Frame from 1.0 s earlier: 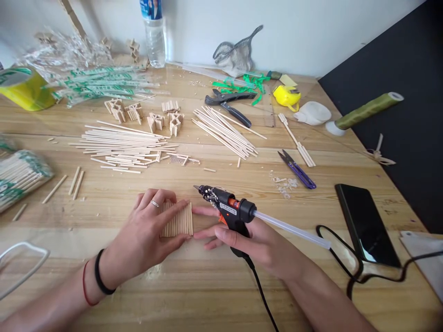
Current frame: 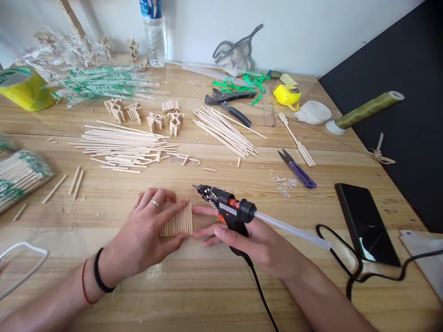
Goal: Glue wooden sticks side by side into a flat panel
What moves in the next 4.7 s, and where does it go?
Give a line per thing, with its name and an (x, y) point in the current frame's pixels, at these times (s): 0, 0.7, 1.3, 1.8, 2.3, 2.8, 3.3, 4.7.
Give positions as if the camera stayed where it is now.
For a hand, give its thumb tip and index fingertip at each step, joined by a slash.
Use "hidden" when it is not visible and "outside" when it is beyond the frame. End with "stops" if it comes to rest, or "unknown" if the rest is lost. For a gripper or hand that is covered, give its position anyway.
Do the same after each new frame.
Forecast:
black hot glue gun: (231, 208) (230, 208) (230, 207) (230, 208) (230, 210) (227, 211) (227, 210) (241, 207)
left hand: (183, 227)/(191, 203) (184, 227)/(190, 202) (179, 226)/(188, 201) (179, 235)/(189, 201) (176, 228)/(182, 210) (176, 228)/(182, 209) (176, 228)/(182, 209) (173, 226)/(176, 195)
right hand: (213, 227)/(197, 204) (214, 226)/(195, 200) (213, 224)/(198, 207) (213, 224)/(199, 208) (212, 226)/(198, 207) (210, 229)/(198, 207) (212, 228)/(199, 207) (225, 213)/(225, 227)

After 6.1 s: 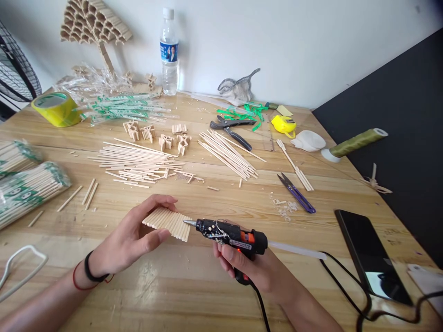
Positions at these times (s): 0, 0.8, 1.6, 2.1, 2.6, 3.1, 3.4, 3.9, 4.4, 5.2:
black hot glue gun: (235, 239) (238, 244) (235, 230) (238, 219) (237, 221) (237, 224) (237, 225) (239, 228) (249, 223) (246, 224)
flat panel of glued wooden sticks: (167, 223) (165, 220) (167, 220) (167, 219) (182, 237) (185, 234) stops
left hand: (169, 229)/(175, 206) (168, 224)/(173, 203) (167, 224)/(172, 204) (168, 225)/(173, 205) (184, 253)/(189, 220) (187, 252)/(191, 222) (188, 254)/(192, 221) (182, 248)/(191, 210) (181, 247)/(191, 215) (180, 246)/(192, 214)
right hand: (219, 246)/(219, 254) (221, 256)/(222, 261) (217, 233)/(222, 244) (229, 219)/(216, 227) (214, 244)/(209, 220) (208, 256)/(205, 218) (208, 250)/(206, 213) (209, 248)/(205, 217) (223, 235)/(213, 227) (222, 237)/(212, 227)

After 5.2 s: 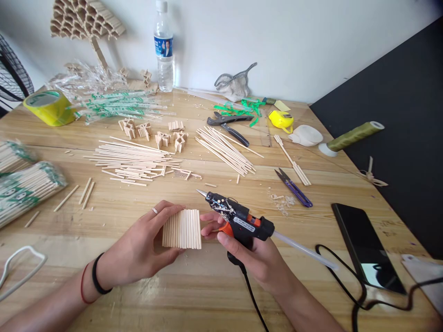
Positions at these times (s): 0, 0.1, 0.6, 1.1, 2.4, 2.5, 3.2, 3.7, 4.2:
black hot glue gun: (242, 219) (242, 219) (243, 219) (244, 214) (237, 215) (235, 215) (237, 214) (238, 215) (232, 217)

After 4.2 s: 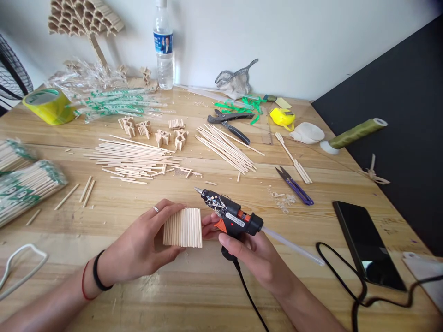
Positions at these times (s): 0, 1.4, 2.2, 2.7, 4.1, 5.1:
black hot glue gun: (233, 215) (228, 218) (227, 218) (241, 208) (239, 208) (248, 203)
flat panel of glued wooden sticks: (183, 228) (183, 228) (183, 228) (183, 229) (183, 238) (183, 238)
short wooden stick: (86, 189) (86, 189) (86, 189) (86, 189) (86, 189) (140, 207)
right hand: (220, 233)/(206, 223) (219, 237)/(201, 229) (219, 237)/(204, 230) (225, 222)/(217, 216) (225, 216)/(217, 218) (233, 210)/(225, 210)

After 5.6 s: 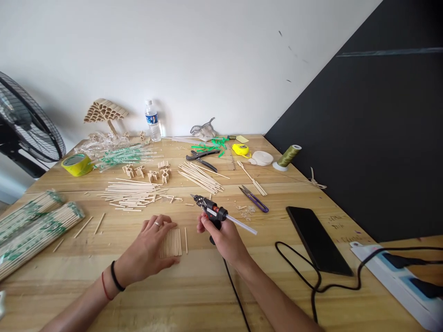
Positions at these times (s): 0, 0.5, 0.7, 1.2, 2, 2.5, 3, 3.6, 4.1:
black hot glue gun: (212, 210) (199, 222) (199, 223) (200, 225) (207, 235) stops
flat panel of glued wooden sticks: (170, 243) (170, 241) (170, 241) (170, 241) (160, 223) (160, 224) stops
left hand: (175, 255)/(179, 228) (175, 251)/(181, 230) (176, 250)/(182, 229) (176, 252)/(181, 230) (167, 236)/(169, 213) (169, 240)/(169, 214) stops
right hand: (198, 214)/(201, 219) (186, 227)/(187, 228) (187, 228)/(186, 229) (188, 229)/(186, 231) (188, 239)/(199, 250) (188, 244)/(199, 257) (191, 248)/(195, 254) (189, 246)/(194, 257) (191, 244)/(198, 256)

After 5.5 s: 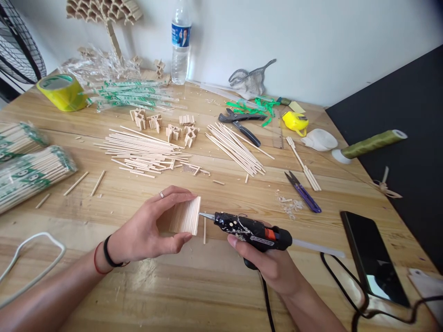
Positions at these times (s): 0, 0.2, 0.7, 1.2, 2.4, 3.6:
black hot glue gun: (253, 233) (254, 232) (254, 230) (254, 229) (251, 221) (239, 219)
flat panel of glued wooden sticks: (186, 216) (186, 216) (185, 219) (185, 220) (185, 222) (184, 226)
left hand: (193, 235)/(200, 201) (192, 236)/(200, 202) (192, 238)/(200, 203) (193, 238)/(201, 204) (192, 240)/(201, 208) (192, 239)/(201, 215)
right hand: (227, 235)/(231, 247) (227, 235)/(230, 245) (228, 233)/(233, 246) (228, 229)/(241, 246) (227, 220)/(239, 242) (221, 219)/(208, 215)

